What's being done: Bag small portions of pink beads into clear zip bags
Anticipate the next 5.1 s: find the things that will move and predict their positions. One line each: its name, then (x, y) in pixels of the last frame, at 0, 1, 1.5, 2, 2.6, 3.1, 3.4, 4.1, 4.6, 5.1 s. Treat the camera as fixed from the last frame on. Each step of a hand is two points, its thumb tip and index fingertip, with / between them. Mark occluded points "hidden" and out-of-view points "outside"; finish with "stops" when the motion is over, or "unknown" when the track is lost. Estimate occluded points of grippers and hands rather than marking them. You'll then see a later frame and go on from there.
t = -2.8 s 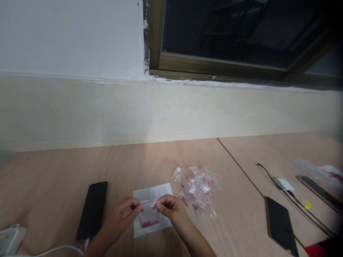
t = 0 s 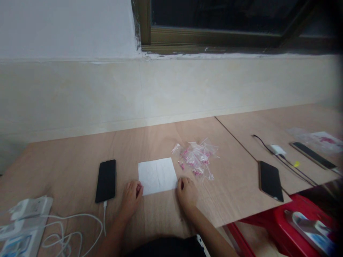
small clear zip bag: (195, 157) (195, 158) (192, 162) (158, 200) (159, 204) (158, 205) (157, 200) (152, 188) (149, 181) (150, 180)
left hand: (142, 187)/(142, 189) (142, 188)/(142, 189) (141, 188)/(141, 189) (161, 199)/(159, 211) (158, 202)/(155, 213) (156, 207)/(156, 217) (153, 203)/(148, 214) (151, 198)/(151, 179) (146, 191)/(145, 177) (143, 187)/(142, 175)
right hand: (181, 181)/(180, 184) (198, 166)/(196, 165) (199, 166)/(197, 167) (158, 205)/(163, 207) (159, 201)/(164, 205) (160, 204)/(162, 213) (163, 195)/(165, 200) (157, 181)/(157, 184) (157, 182)/(158, 183) (159, 179)/(160, 183)

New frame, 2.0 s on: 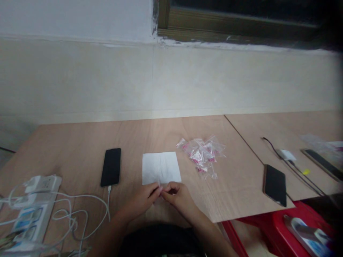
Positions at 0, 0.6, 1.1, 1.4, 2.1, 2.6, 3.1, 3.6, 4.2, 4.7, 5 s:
small clear zip bag: (160, 190) (161, 193) (160, 194) (159, 189) (154, 178) (151, 171) (152, 169) (152, 166) (153, 166) (153, 166) (151, 175)
left hand: (163, 189)/(160, 199) (160, 192)/(157, 201) (158, 196)/(157, 205) (155, 192)/(149, 201) (153, 187)/(154, 170) (148, 180)/(148, 167) (146, 176)/(145, 165) (146, 172)/(146, 163) (147, 168)/(148, 161) (143, 170)/(143, 162) (143, 170)/(144, 168)
right hand: (160, 194)/(165, 197) (162, 191)/(165, 194) (163, 194)/(164, 202) (165, 185)/(167, 191) (160, 172)/(160, 175) (160, 173)/(160, 174) (162, 171)/(162, 174) (161, 169)/(163, 175) (159, 170)/(163, 175) (163, 166)/(164, 169) (165, 168)/(165, 160)

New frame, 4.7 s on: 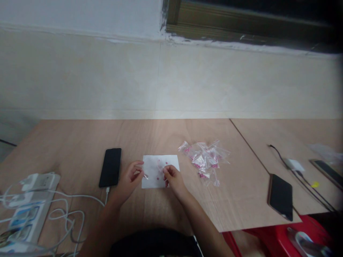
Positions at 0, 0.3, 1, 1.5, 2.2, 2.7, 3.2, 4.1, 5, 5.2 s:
small clear zip bag: (154, 171) (152, 183) (159, 191) (161, 192) (189, 176) (191, 174) stops
small clear zip bag: (208, 175) (208, 175) (208, 175) (208, 175) (208, 175) (206, 172) (208, 176) (160, 177) (159, 187) (158, 187)
left hand: (143, 173)/(143, 165) (144, 174)/(145, 171) (156, 176)/(153, 183) (159, 178)/(158, 184) (152, 176)/(152, 182) (153, 178)/(154, 181) (152, 179)/(154, 182) (154, 178)/(154, 174) (160, 183)/(158, 191) (160, 183)/(157, 191)
right hand: (164, 169)/(165, 172) (166, 173)/(167, 164) (164, 174)/(165, 177) (161, 177)/(163, 179) (192, 166)/(194, 166) (203, 168)/(202, 168) (216, 175)/(215, 175) (171, 182)/(171, 181) (160, 192)/(161, 191) (162, 190)/(161, 191)

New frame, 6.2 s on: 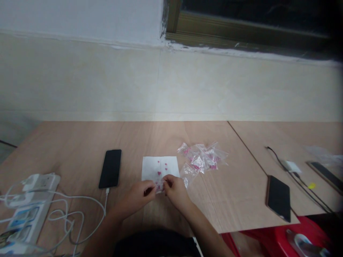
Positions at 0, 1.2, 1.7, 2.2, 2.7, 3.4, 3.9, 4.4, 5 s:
small clear zip bag: (159, 186) (150, 177) (150, 175) (152, 173) (152, 172) (152, 172) (153, 173) (156, 187) (160, 187)
left hand: (155, 191)/(153, 196) (145, 185)/(144, 170) (147, 182)/(145, 168) (149, 177)/(148, 167) (148, 175)/(147, 166) (147, 174)/(147, 165) (147, 179)/(145, 167) (153, 174)/(154, 174) (155, 175)/(153, 179)
right hand: (165, 183)/(161, 186) (158, 176)/(159, 180) (158, 177)/(159, 180) (159, 176)/(160, 180) (160, 176)/(160, 180) (160, 175)/(160, 180) (163, 175)/(162, 177) (168, 177)/(168, 169) (167, 174)/(167, 177)

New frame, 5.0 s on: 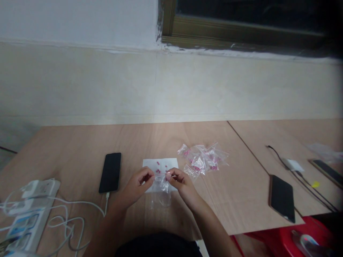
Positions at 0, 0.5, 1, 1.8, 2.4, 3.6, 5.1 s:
small clear zip bag: (160, 191) (162, 198) (170, 186) (197, 183) stops
small clear zip bag: (199, 164) (199, 164) (199, 164) (181, 173) (164, 181) (156, 194) (158, 184)
left hand: (155, 178)/(153, 183) (160, 180)/(157, 187) (156, 180)/(158, 185) (150, 181)/(151, 186) (163, 187)/(164, 192) (157, 188)/(155, 201) (157, 198)/(156, 185)
right hand: (167, 177)/(167, 179) (161, 180)/(163, 182) (177, 175)/(178, 181) unknown

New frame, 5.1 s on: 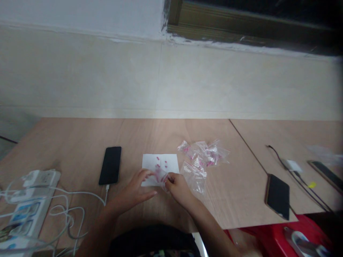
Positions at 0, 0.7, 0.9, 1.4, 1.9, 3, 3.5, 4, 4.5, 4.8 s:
small clear zip bag: (158, 178) (148, 177) (147, 176) (149, 174) (150, 173) (153, 183) (163, 191) (168, 190) (193, 176) (194, 177)
left hand: (156, 192)/(155, 179) (144, 183)/(144, 171) (142, 182)/(142, 170) (142, 175)/(142, 167) (145, 173)/(144, 166) (156, 171)/(155, 176) (160, 176)/(158, 183) (161, 176)/(157, 184) (160, 179)/(158, 186) (159, 182)/(156, 189)
right hand: (165, 181)/(162, 187) (156, 179)/(155, 181) (156, 176)/(155, 180) (156, 176)/(157, 179) (157, 175)/(157, 179) (162, 173)/(163, 172) (162, 174)/(164, 177) (169, 177)/(174, 181) (197, 164)/(196, 167) (198, 148)/(204, 146)

